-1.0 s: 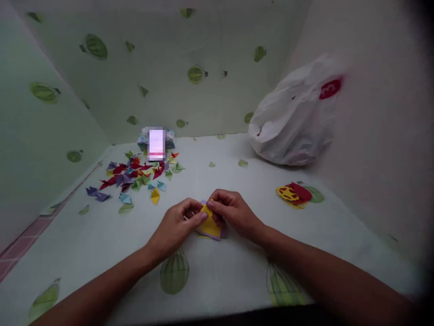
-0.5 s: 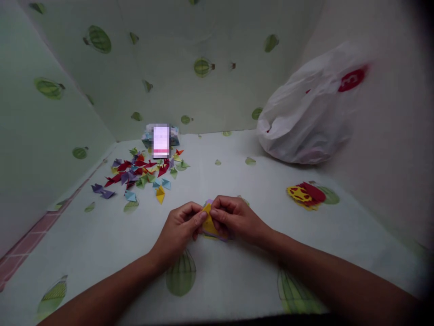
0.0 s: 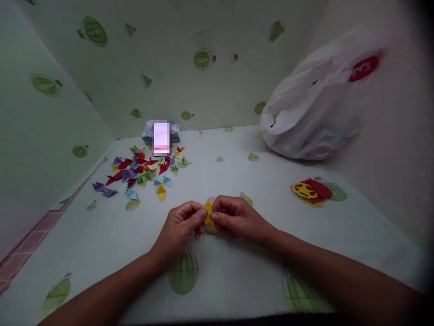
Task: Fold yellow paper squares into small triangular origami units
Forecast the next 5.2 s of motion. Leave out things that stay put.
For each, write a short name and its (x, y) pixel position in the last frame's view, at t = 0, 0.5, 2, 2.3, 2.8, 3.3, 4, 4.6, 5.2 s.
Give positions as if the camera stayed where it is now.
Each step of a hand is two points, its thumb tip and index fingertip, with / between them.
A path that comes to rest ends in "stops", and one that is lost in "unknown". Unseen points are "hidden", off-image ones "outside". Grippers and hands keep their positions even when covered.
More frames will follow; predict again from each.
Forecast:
left hand: (208, 210)/(206, 221) (217, 227)/(212, 237) (208, 216)/(207, 215) (210, 216)/(209, 216) (212, 216)/(209, 217) (212, 216)/(210, 216) (209, 216)/(209, 216) (207, 217)/(205, 220) (208, 216)/(204, 220)
right hand: (210, 216)/(218, 220) (209, 219)/(223, 235) (216, 214)/(214, 220) (215, 216)/(210, 220) (215, 217)/(214, 223) (215, 217)/(217, 224) (215, 214)/(213, 216) (210, 219)/(216, 222) (211, 216)/(215, 225)

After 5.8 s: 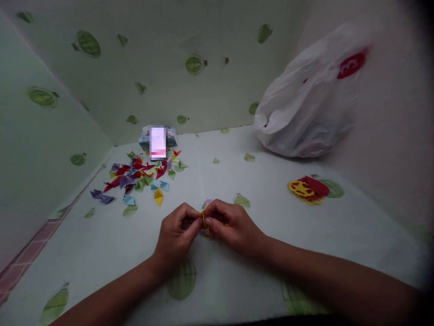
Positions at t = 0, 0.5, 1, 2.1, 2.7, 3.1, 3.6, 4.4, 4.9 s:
folded yellow origami paper: (204, 217) (205, 216) (206, 212) (204, 211) (205, 214) (206, 208) (208, 207) (206, 213) (206, 217)
left hand: (203, 218)/(201, 223) (201, 218)/(201, 224) (197, 218)/(198, 222) (196, 215)/(198, 219) (199, 217)/(200, 221) (197, 215)/(197, 218) (196, 217)/(207, 211) (200, 213)/(198, 211) (202, 214)/(202, 212)
right hand: (207, 222)/(209, 225) (210, 220)/(209, 224) (211, 217)/(214, 217) (207, 214)/(212, 220) (208, 219)/(209, 227) (213, 212)/(215, 215) (214, 212)/(216, 213) (213, 220)/(216, 212) (208, 230)/(212, 222)

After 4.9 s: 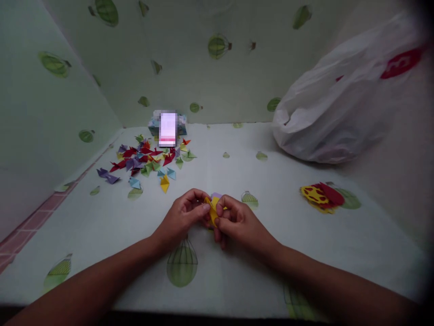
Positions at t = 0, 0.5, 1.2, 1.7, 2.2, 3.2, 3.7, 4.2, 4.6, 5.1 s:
folded yellow origami paper: (214, 210) (214, 215) (216, 220) (217, 220) (217, 220) (212, 210) (212, 204) (214, 204) (214, 205) (214, 213)
left hand: (210, 206)/(210, 204) (212, 210)/(211, 206) (217, 213)/(213, 210) (216, 214)/(212, 213) (214, 212)/(212, 215) (203, 201)/(201, 205) (204, 204)/(199, 207) (209, 210)/(201, 214) (213, 215)/(203, 217) (215, 207)/(212, 209)
right hand: (215, 224)/(220, 216) (214, 206)/(220, 216) (213, 211)/(218, 214) (214, 212)/(216, 218) (214, 213)/(219, 220) (216, 204)/(219, 208) (215, 209)/(219, 205) (214, 206)/(218, 200) (214, 207)/(217, 205) (214, 210)/(213, 210)

